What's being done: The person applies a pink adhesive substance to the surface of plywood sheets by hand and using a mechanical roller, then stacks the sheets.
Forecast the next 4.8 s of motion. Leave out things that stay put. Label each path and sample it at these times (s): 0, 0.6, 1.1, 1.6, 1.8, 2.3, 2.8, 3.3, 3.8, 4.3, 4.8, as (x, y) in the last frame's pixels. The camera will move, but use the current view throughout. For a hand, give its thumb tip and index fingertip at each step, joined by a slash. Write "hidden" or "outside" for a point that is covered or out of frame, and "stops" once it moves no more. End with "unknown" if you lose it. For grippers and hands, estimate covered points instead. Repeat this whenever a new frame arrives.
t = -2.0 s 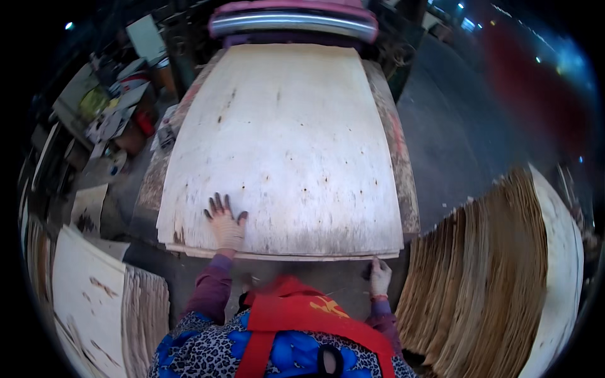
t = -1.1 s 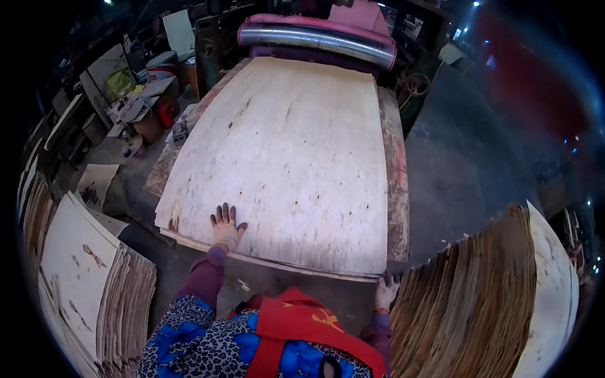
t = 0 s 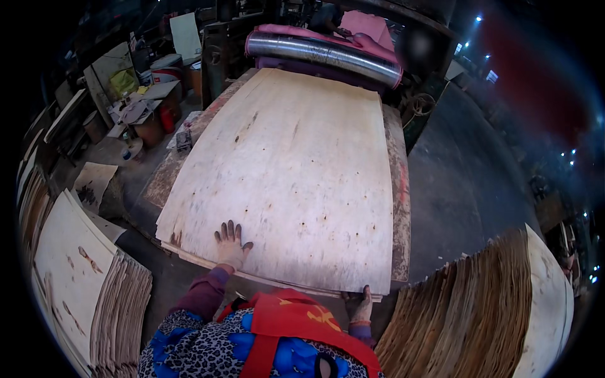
pale veneer sheet with brown streaks: (293, 170) (293, 170) (296, 169) (294, 168) (293, 162) (295, 136) (303, 111) (270, 93) hidden hidden hidden
pale veneer sheet with small dark knots: hidden hidden hidden hidden hidden (293, 191) (293, 191) (293, 191) (312, 199) (306, 177) (298, 152)
right hand: (369, 288)/(362, 280) (367, 288)/(362, 281) (372, 286)/(367, 276) (380, 276)/(374, 272) (375, 273)/(382, 269) (376, 232)/(376, 233) (373, 186)/(368, 187) (398, 295)/(401, 288) (379, 306)/(384, 300) (407, 282)/(405, 274) (410, 260)/(401, 256)

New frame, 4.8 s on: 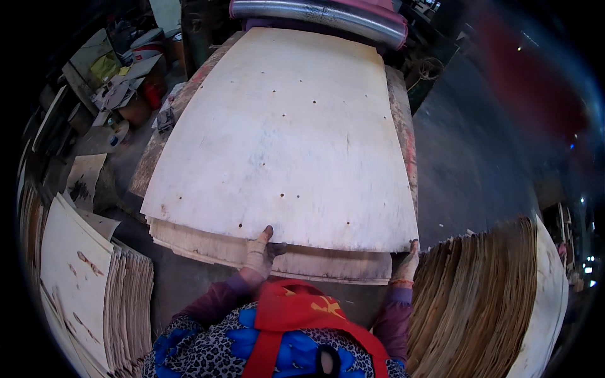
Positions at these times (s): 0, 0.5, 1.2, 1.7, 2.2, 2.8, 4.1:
pale veneer sheet with small dark knots: (293, 128) (292, 102) (290, 66) hidden hidden hidden hidden
pale veneer sheet with grey edge: (307, 263) (307, 263) (307, 263) (309, 159) (291, 147) (302, 112) (330, 48)
pale veneer sheet with tan patch: hidden hidden hidden hidden hidden (296, 230) (308, 161)
left hand: (268, 230)/(273, 230) (271, 179)/(275, 181) (304, 163)/(309, 162) (262, 254)/(269, 271) (268, 248)/(278, 253) (275, 172)/(277, 175) (256, 253)/(269, 271)
right hand: (417, 242)/(407, 235) (413, 270)/(407, 261) (385, 288)/(393, 278) (404, 274)/(405, 273) (403, 256)/(398, 250) (401, 264)/(400, 259) (414, 269)/(412, 258)

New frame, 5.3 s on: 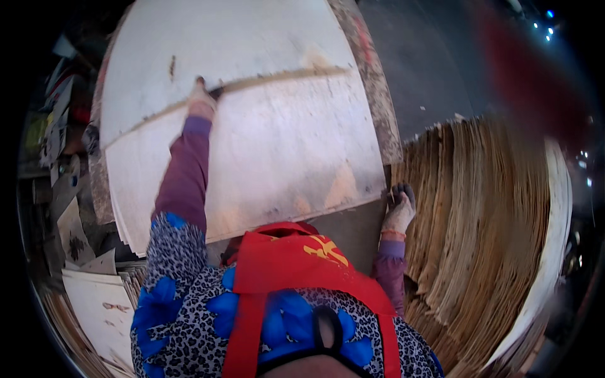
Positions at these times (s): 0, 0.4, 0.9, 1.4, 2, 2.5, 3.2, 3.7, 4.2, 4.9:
pale veneer sheet with tan patch: (217, 38) (175, 7) hidden hidden hidden hidden hidden hidden hidden hidden
pale veneer sheet with orange edge patches: (260, 142) (260, 142) (236, 114) (193, 96) (191, 54) (197, 24) (197, 24) hidden hidden hidden
pale veneer sheet with large knots: hidden hidden hidden hidden (252, 187) (252, 187) (220, 102) (193, 91) (190, 52) (137, 34)
left hand: (195, 78)/(202, 80) (238, 77)/(247, 75) (238, 213)/(252, 225) (232, 202)/(244, 196) (198, 129)/(204, 126) (217, 58)/(224, 56) (233, 216)/(249, 223) (228, 191)/(238, 186) (207, 131)/(213, 129) (225, 104)/(232, 101)
right hand: (401, 192)/(403, 183) (384, 193)/(388, 185) (403, 188)/(405, 187) (393, 157)/(382, 150) (397, 172)/(392, 165) (389, 203)/(397, 192) (386, 194)/(389, 191) (384, 151)/(379, 142) (396, 170)/(389, 162) (382, 187)/(386, 177)

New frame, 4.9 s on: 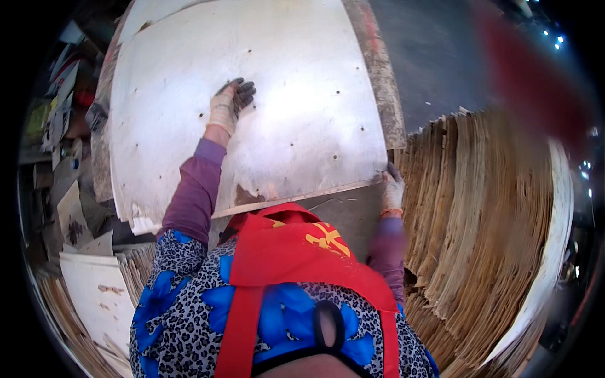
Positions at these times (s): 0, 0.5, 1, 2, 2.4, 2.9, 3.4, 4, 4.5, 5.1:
pale veneer sheet with chipped edge: (251, 99) (234, 99) (226, 74) (227, 29) (222, 15) hidden hidden hidden hidden hidden
pale veneer sheet with dark streak: hidden hidden hidden (235, 103) (235, 103) (235, 103) (222, 109) (201, 52) (213, 13) (159, 2)
left hand: (233, 83)/(240, 80) (269, 223)/(272, 214) (206, 196)/(220, 187) (199, 112)/(205, 111) (186, 53)/(198, 48) (217, 134)/(226, 128) (209, 194)/(224, 200) (202, 141)/(208, 145) (197, 82)/(200, 85) (228, 110)/(233, 107)
right hand: (385, 173)/(389, 165) (405, 151)/(403, 144) (411, 143)/(401, 136) (375, 115)/(370, 113) (384, 122)/(381, 116) (383, 180)/(384, 171) (397, 162)/(399, 164) (383, 109)/(381, 108) (396, 158)/(394, 151) (381, 184)/(386, 174)

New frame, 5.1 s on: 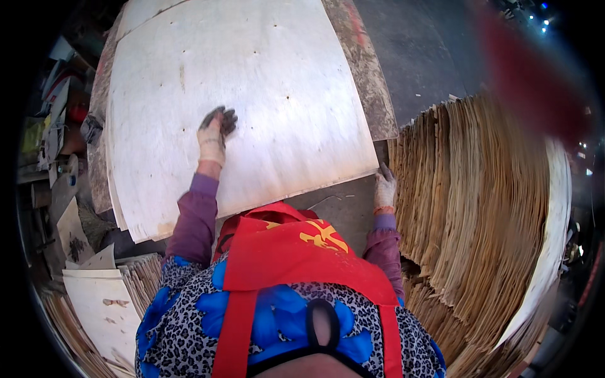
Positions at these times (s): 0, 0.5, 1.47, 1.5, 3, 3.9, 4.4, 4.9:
pale veneer sheet with tiny knots: (241, 99) (215, 83) (216, 75) (212, 75) (218, 72) (227, 65) stops
left hand: (220, 113)/(224, 109) (217, 205)/(239, 206) (223, 209)/(234, 208) (220, 210)/(231, 210) (242, 204)/(254, 202) (295, 202)/(296, 194) (274, 192)/(281, 169) (274, 196)/(274, 171)
right hand: (377, 175)/(382, 164) (412, 156)/(408, 153) (383, 167)/(382, 166) (383, 168)/(382, 167) (382, 203)/(372, 202) (360, 264)/(353, 262) (351, 239)/(344, 240) (352, 265)/(346, 266)

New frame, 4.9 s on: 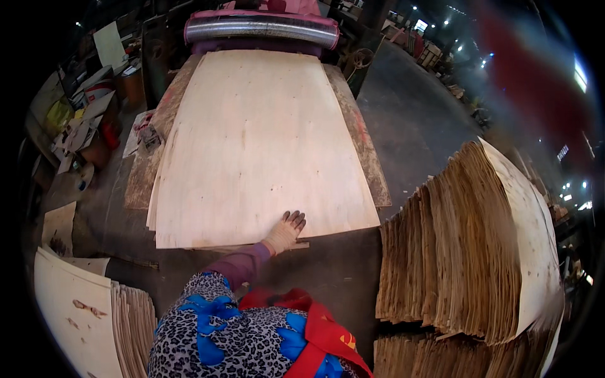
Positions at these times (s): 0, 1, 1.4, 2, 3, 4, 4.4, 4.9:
pale veneer sheet with tiny knots: (262, 142) (267, 145) (263, 146) (257, 147) (256, 153) (252, 143) (249, 130) (245, 99)
left hand: (300, 241)/(304, 220) (292, 237)/(299, 216) (261, 264)/(257, 255) (240, 232)/(240, 232) (241, 232)/(234, 233) (212, 209)/(210, 212) (205, 183)/(197, 189) (210, 125)/(213, 127)
right hand: (359, 317)/(353, 318) (358, 224)/(345, 217) (355, 209)/(349, 207) (350, 220)/(340, 218) (336, 244)/(334, 233) (344, 202)/(339, 200) (330, 182)/(327, 183) (356, 139)/(351, 139)

